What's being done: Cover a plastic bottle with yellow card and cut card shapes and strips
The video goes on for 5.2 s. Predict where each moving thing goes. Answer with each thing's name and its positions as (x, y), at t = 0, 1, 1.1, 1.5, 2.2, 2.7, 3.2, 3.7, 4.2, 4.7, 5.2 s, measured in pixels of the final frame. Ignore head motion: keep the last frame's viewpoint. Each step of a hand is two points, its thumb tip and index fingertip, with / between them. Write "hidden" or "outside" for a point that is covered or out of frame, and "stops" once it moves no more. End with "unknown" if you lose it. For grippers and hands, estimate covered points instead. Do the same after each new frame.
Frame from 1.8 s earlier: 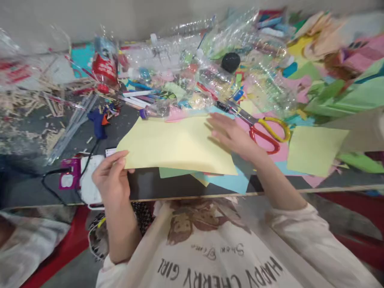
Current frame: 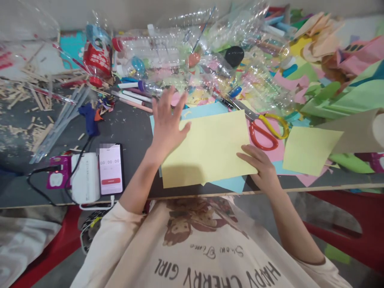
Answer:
large yellow card sheet: (205, 149) (191, 145) (193, 145) (194, 146) (193, 148) (193, 142) stops
left hand: (194, 123)/(186, 95) (175, 177)/(185, 161) (176, 176)/(186, 161) (176, 177)/(187, 162) (175, 180)/(181, 172) (176, 167)/(183, 155) (184, 167)/(183, 151) (185, 163)/(182, 147) (186, 157)/(182, 143) stops
right hand: (253, 168)/(236, 154) (236, 169)/(225, 161) (234, 170)/(223, 165) (216, 179)/(211, 159) (217, 179)/(214, 166) (222, 151)/(222, 155) (202, 167)/(197, 155) (202, 157)/(200, 145) (201, 153)/(198, 142) stops

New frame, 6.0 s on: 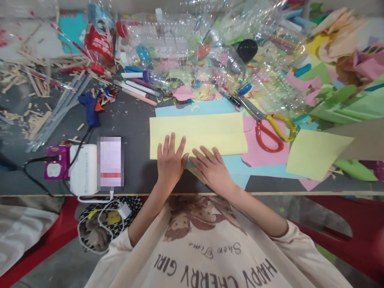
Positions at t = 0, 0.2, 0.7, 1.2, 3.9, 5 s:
left hand: (187, 152)/(185, 137) (188, 153)/(184, 137) (189, 153)/(184, 137) (172, 154)/(167, 140) (187, 153)/(184, 139) (166, 156)/(162, 141)
right hand: (194, 167)/(188, 158) (203, 166)/(198, 158) (241, 167)/(234, 156) (242, 167)/(236, 156) (202, 155)/(194, 148) (239, 151)/(237, 142)

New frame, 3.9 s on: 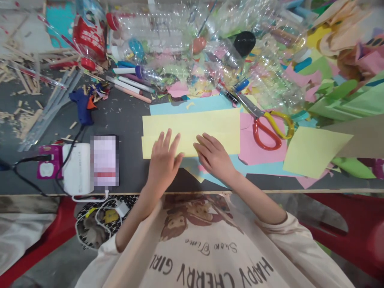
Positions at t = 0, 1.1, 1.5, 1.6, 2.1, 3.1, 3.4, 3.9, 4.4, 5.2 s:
large yellow card sheet: (191, 134) (192, 135) (196, 142) (201, 141) (186, 141) (205, 110) (196, 96) (193, 84) (172, 69) (154, 60)
red and yellow scissors: (260, 119) (260, 119) (260, 119) (260, 119) (260, 119) (260, 119) (260, 119) (260, 119) (260, 120) (272, 139)
left hand: (183, 152)/(180, 137) (162, 155)/(158, 139) (163, 155)/(158, 139) (162, 156)/(153, 141) (174, 152)/(176, 147) unknown
right hand: (198, 153)/(191, 147) (235, 149)/(234, 140) (227, 155)/(229, 154) (232, 154)/(233, 153) (222, 185)/(219, 189) (229, 108)/(212, 112) (234, 106)/(227, 106) (241, 104)/(242, 92) (265, 135)/(264, 115) (262, 144)/(266, 132)

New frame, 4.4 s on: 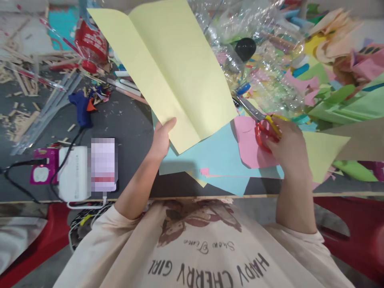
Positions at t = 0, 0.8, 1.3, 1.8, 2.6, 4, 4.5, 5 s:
large yellow card sheet: (175, 72) (157, 62) (156, 68) (159, 69) (170, 75) hidden (182, 80) (192, 95)
red and yellow scissors: (263, 122) (278, 142) (247, 176) (240, 174) (229, 169) (227, 169) (225, 168) hidden
left hand: (176, 119)/(175, 115) (168, 116)/(165, 114) (165, 115)/(161, 113) (166, 115)/(168, 109) (171, 118)/(172, 112) unknown
right hand: (267, 138)/(265, 118) (265, 147)/(268, 135) (251, 193)/(234, 178) unknown

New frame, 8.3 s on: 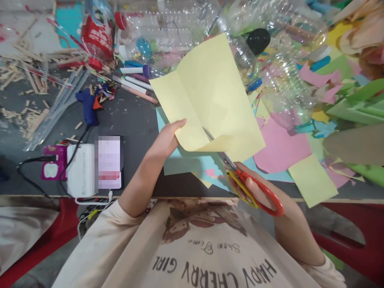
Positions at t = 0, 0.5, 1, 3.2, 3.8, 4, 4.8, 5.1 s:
large yellow card sheet: (207, 102) (214, 108) (211, 112) (212, 125) (214, 124) (216, 125) (216, 128) (212, 135)
red and yellow scissors: hidden hidden (230, 166) hidden (226, 168) (224, 166) (223, 166) (222, 170)
left hand: (185, 120)/(191, 119) (189, 123)/(192, 122) (190, 122)/(195, 119) (178, 119)/(183, 117) (184, 119)/(188, 116) (186, 121)/(189, 119) (186, 119)/(190, 117) (180, 115)/(177, 115)

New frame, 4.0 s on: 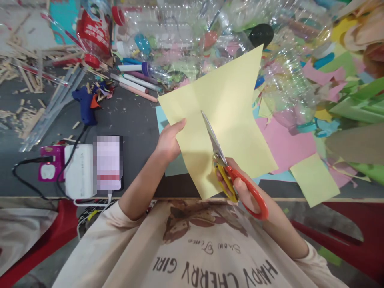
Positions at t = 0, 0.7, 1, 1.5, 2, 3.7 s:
large yellow card sheet: (217, 124) (217, 127) (213, 135) (216, 143) (218, 146) (220, 150)
left hand: (186, 120)/(190, 118) (186, 118)/(191, 116) (181, 114)/(178, 114) (193, 119)/(185, 118) (195, 121)/(187, 119) (198, 128)/(194, 122)
right hand: (232, 178)/(214, 175) (224, 176)/(212, 164) (223, 182)/(211, 169) (229, 188)/(213, 179) unknown

